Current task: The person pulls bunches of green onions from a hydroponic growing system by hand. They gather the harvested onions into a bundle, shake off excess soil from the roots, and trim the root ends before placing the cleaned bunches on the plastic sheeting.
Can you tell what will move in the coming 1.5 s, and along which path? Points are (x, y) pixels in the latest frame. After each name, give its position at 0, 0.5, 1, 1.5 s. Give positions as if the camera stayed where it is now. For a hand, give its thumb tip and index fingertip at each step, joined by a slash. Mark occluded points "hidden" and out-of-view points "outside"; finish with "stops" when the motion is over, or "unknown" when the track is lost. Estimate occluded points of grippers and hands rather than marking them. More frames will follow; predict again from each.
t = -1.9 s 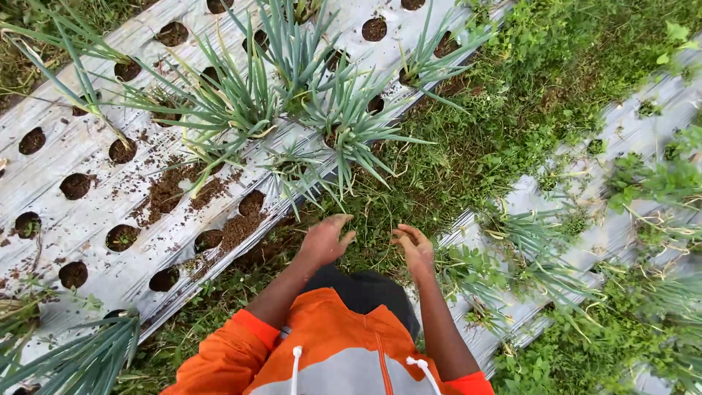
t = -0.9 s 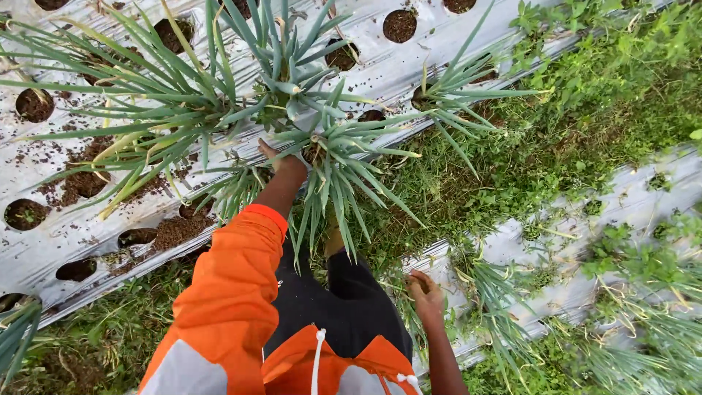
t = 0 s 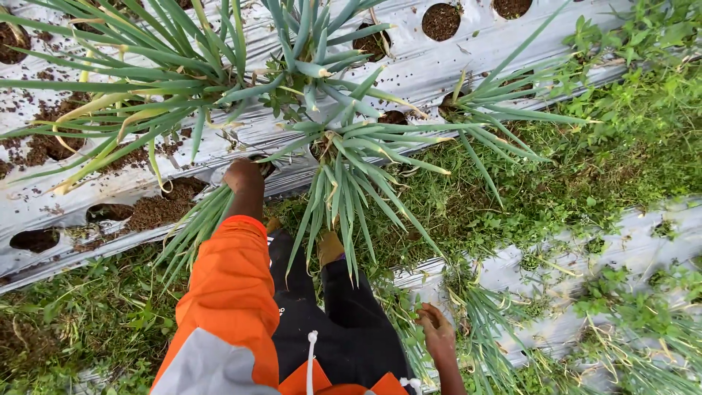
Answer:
slim green onion bunch: (219, 206) (225, 209) (219, 232) (179, 264)
left hand: (250, 176)/(242, 167) (267, 189)/(251, 170) (245, 207)/(228, 193) (220, 232)/(194, 216)
right hand: (422, 316)/(422, 306) (411, 322)/(413, 314) (398, 306)/(400, 294) (371, 294)/(370, 275)

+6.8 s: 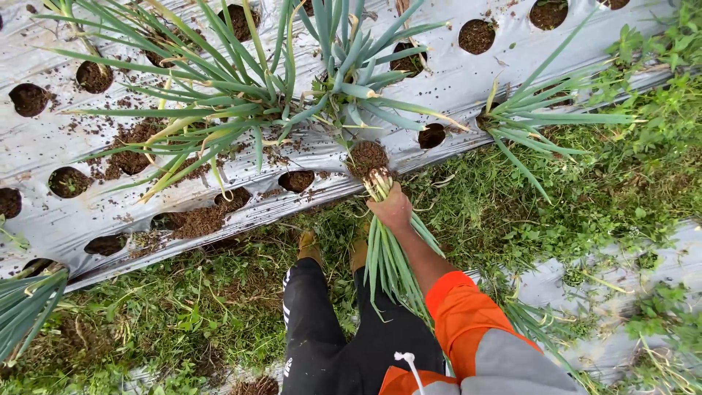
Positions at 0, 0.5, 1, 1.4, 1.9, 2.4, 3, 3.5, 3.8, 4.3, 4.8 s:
thick green onion bunch: (388, 225) (415, 210) (429, 217) (427, 238) (412, 240) (253, 394) outside outside outside outside outside
right hand: (370, 202)/(387, 191) (392, 200)/(409, 186) (411, 218)/(440, 167) (408, 242)/(432, 183) (396, 238)/(399, 201) outside/(189, 365) outside outside outside outside outside

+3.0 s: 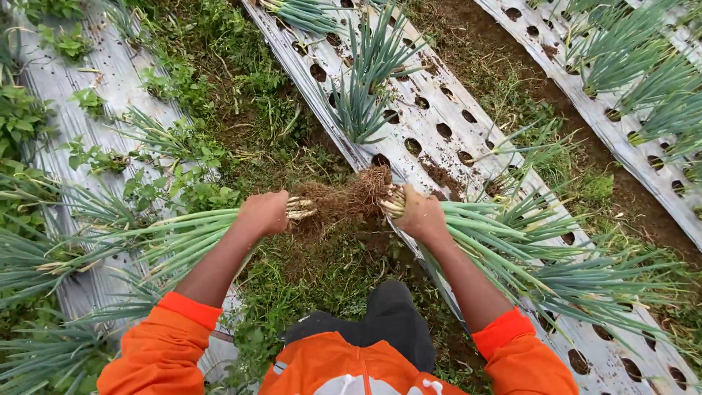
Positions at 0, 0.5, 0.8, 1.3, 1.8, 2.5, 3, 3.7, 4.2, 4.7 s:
slim green onion bunch: (228, 224) (258, 207) (247, 206) (241, 192) (263, 177) (235, 188) (243, 196) (255, 188) (252, 185) (253, 192)
thick green onion bunch: (448, 219) (390, 176) (415, 151) (410, 143) (356, 141) (351, 135) (351, 123) (365, 137) (339, 134) (338, 54)
left hand: (282, 218)/(282, 206) (296, 193)/(290, 173) (287, 189)/(276, 178) (286, 173)/(278, 165) (270, 155)/(261, 146) (249, 162)/(242, 163) (232, 154)/(229, 171) (258, 149)/(251, 156) (263, 144)/(259, 150) (265, 153)/(259, 157)
right hand: (392, 222)/(402, 199) (390, 170)/(394, 159) (401, 143)/(406, 126) (371, 158)/(373, 136) (342, 134)/(345, 116) (316, 139)/(317, 119) (326, 129)/(329, 98) (322, 145)/(327, 120) (320, 138)/(322, 119) (313, 51)/(336, 22)

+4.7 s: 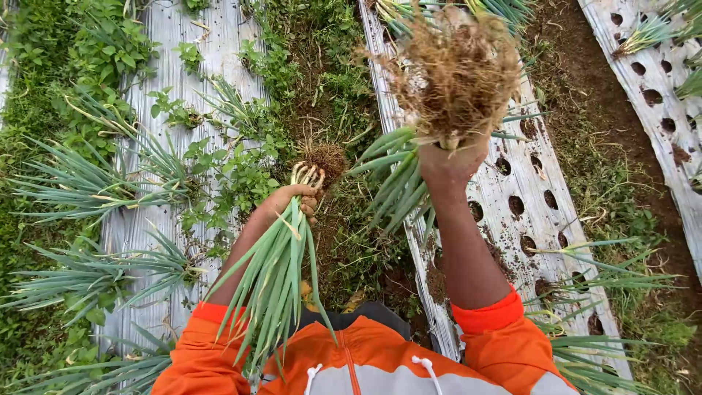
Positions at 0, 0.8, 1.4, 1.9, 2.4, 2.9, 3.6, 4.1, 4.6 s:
slim green onion bunch: (288, 233) (292, 230) (291, 235) (239, 223) (208, 183) (220, 112) (200, 116) (185, 101) (183, 119)
thick green onion bunch: (430, 137) (414, 143) (419, 181) (424, 212) (406, 224) (356, 209) (347, 193) (487, 109) (396, 186)
left hand: (315, 196)/(309, 199) (320, 189)/(312, 195) (321, 205)/(298, 194) (303, 223)/(287, 197) (264, 183)/(273, 172) (294, 143)/(299, 143) (287, 120)/(248, 114) (258, 116)/(245, 113) (261, 124)/(240, 123)
right hand: (403, 123)/(441, 104) (412, 149)/(449, 133) (409, 167)/(437, 141) (397, 203)/(407, 181) (399, 214)/(407, 184) (385, 202)/(369, 183) (363, 173)/(352, 172) (421, 164)/(421, 135) (385, 178)/(405, 146)

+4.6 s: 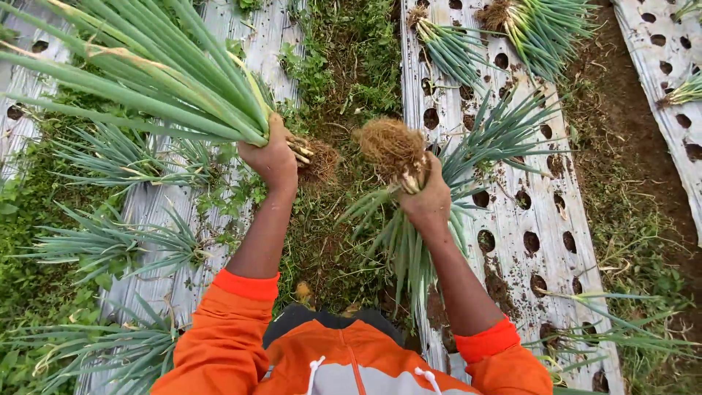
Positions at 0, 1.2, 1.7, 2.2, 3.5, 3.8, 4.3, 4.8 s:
slim green onion bunch: (214, 104) (216, 148) (170, 184) (133, 263) (159, 281) (164, 277) (180, 220) (158, 165)
thick green onion bunch: (408, 197) (405, 236) (416, 207) (430, 214) (479, 213) (487, 217) (489, 210) (458, 99)
left hand: (285, 118)/(266, 116) (260, 144)/(255, 152) (221, 189)/(205, 195) (177, 255)/(155, 268) (183, 266)/(157, 281) (187, 263)/(159, 281) (211, 216)/(190, 223) (179, 155)/(171, 175)
right hand: (397, 188)/(422, 160) (374, 227)/(387, 190) (427, 197)/(441, 200) (442, 203)/(447, 200) (521, 182)/(549, 196) (536, 198)/(547, 202) (510, 190)/(545, 203) (512, 67)/(519, 96)

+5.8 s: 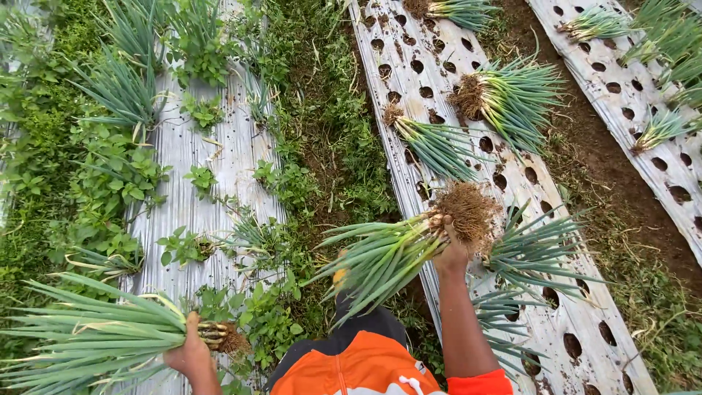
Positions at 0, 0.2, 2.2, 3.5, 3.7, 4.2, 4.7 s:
slim green onion bunch: (143, 331) (161, 265) (246, 44) outside outside outside outside
thick green onion bunch: (408, 241) (379, 208) outside outside outside stops
left hand: (192, 315)/(175, 329) (208, 254)/(183, 277) (257, 36)/(263, 47) outside outside outside outside
right hand: (446, 225)/(446, 233) (404, 216)/(414, 201) (422, 75)/(417, 84) (422, 53)/(416, 58) (403, 37)/(399, 39) outside outside

